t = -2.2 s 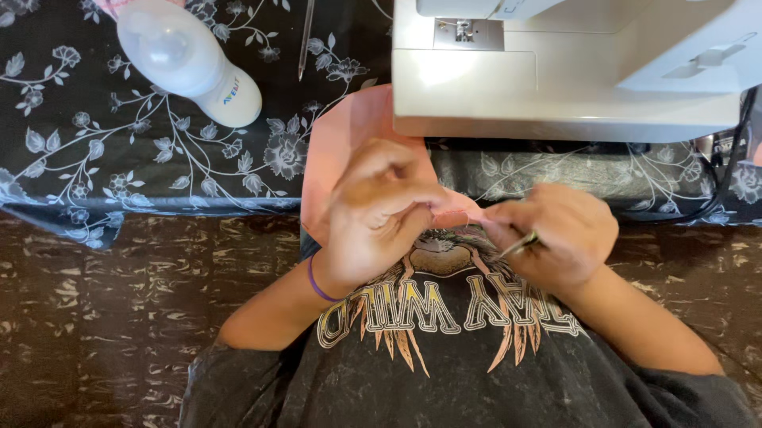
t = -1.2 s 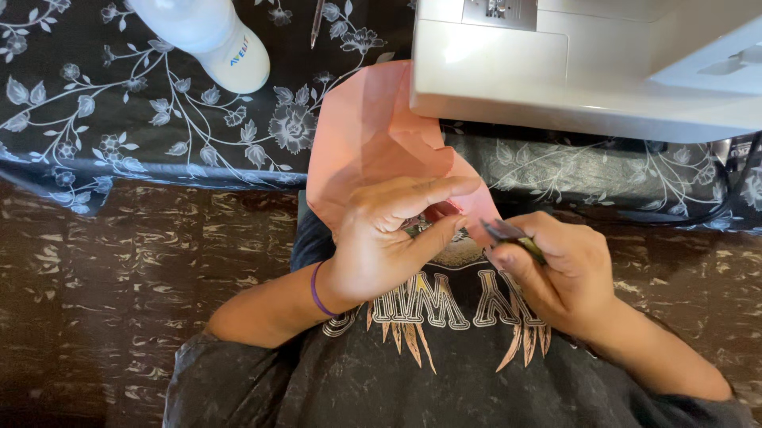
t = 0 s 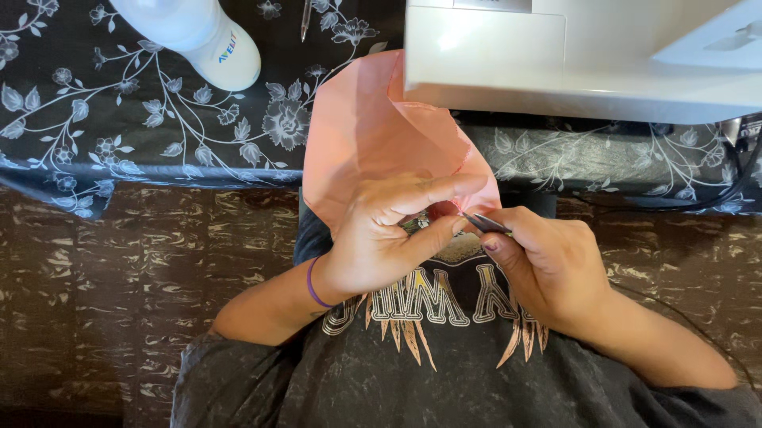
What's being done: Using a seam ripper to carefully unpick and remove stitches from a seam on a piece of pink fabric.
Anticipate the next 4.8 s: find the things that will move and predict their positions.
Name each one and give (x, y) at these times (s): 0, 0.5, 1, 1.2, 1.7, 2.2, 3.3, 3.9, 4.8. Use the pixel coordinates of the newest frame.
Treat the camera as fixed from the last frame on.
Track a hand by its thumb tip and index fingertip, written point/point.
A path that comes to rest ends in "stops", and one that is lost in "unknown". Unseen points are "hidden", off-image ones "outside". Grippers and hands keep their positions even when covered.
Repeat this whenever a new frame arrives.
left hand: (462, 218)/(475, 182) (463, 227)/(468, 178) (463, 226)/(472, 177) (464, 224)/(472, 179) (461, 220)/(476, 175) (457, 214)/(480, 181) (457, 214)/(483, 185) (452, 215)/(487, 185) (463, 214)/(492, 184)
right hand: (490, 240)/(483, 212) (494, 239)/(486, 214) (492, 239)/(486, 226) (493, 240)/(486, 224) (496, 239)/(487, 218) (492, 241)/(483, 220) (498, 245)/(477, 217) (519, 231)/(481, 227) (517, 228)/(501, 260)

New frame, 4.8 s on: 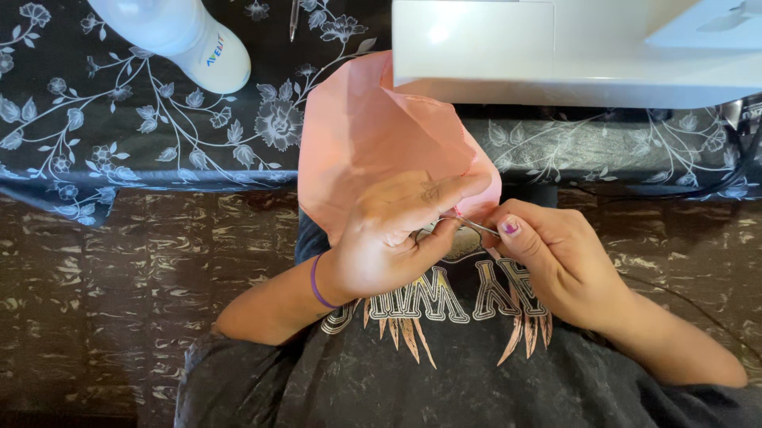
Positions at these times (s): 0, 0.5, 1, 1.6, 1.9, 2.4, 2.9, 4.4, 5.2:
yellow-handled thread snips: (485, 229) (486, 227) (488, 226) (493, 220) (492, 216) (494, 210) stops
left hand: (453, 210)/(478, 178) (451, 206)/(482, 179) (454, 205)/(485, 180) (464, 197)/(489, 170) (461, 196)/(494, 170) (462, 192)/(496, 170) (464, 193)/(495, 166) (461, 192)/(488, 163) (462, 192)/(497, 170)
right hand: (507, 222)/(494, 254) (510, 220)/(493, 248) (513, 218)/(500, 251) (513, 214)/(520, 251) (515, 208)/(504, 245) (512, 198)/(507, 237) (505, 202)/(507, 241) (512, 203)/(508, 243) (513, 203)/(477, 218)

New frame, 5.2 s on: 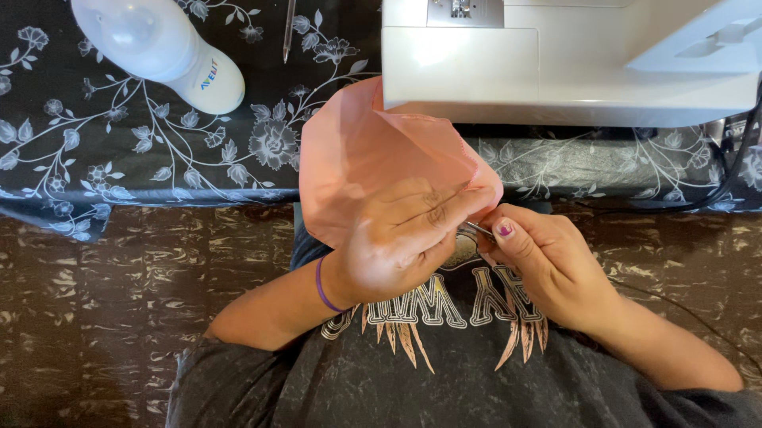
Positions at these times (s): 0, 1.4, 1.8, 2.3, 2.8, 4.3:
yellow-handled thread snips: (483, 232) (481, 233) (482, 232) (480, 234) (479, 233) (497, 105)
left hand: (451, 214)/(483, 195) (450, 214)/(482, 195) (449, 218)/(484, 200) (452, 213)/(475, 191) (451, 220)/(481, 199) (481, 62)/(484, 45)
right hand: (500, 225)/(467, 238) (497, 225)/(493, 260) (495, 224)/(490, 259) (499, 230)/(458, 237) (494, 228)/(486, 260) (508, 88)/(475, 108)

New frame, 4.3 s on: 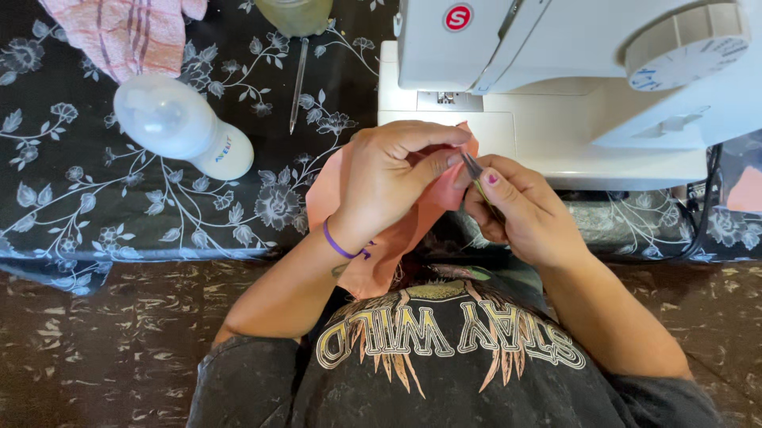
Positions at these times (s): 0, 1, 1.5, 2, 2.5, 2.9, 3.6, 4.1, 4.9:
pink fabric piece: (387, 226) (355, 176) (351, 182) stops
left hand: (465, 152)/(467, 140) (451, 144)/(475, 133) (455, 150)/(476, 132) (454, 148)/(477, 133) (454, 148)/(477, 130) (454, 147)/(477, 133) (449, 155)/(477, 117) (448, 159)/(477, 133) (448, 154)/(476, 129)

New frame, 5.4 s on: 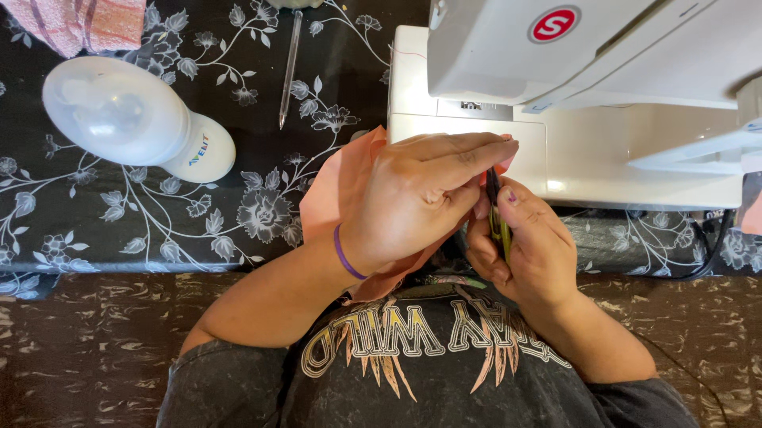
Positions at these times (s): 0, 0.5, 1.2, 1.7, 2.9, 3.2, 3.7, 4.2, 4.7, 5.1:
left hand: (476, 165)/(513, 150) (473, 168)/(509, 145) (472, 172)/(512, 151) (466, 169)/(512, 150) (466, 176)/(510, 148) (466, 175)/(508, 147) (464, 177)/(509, 150) stops

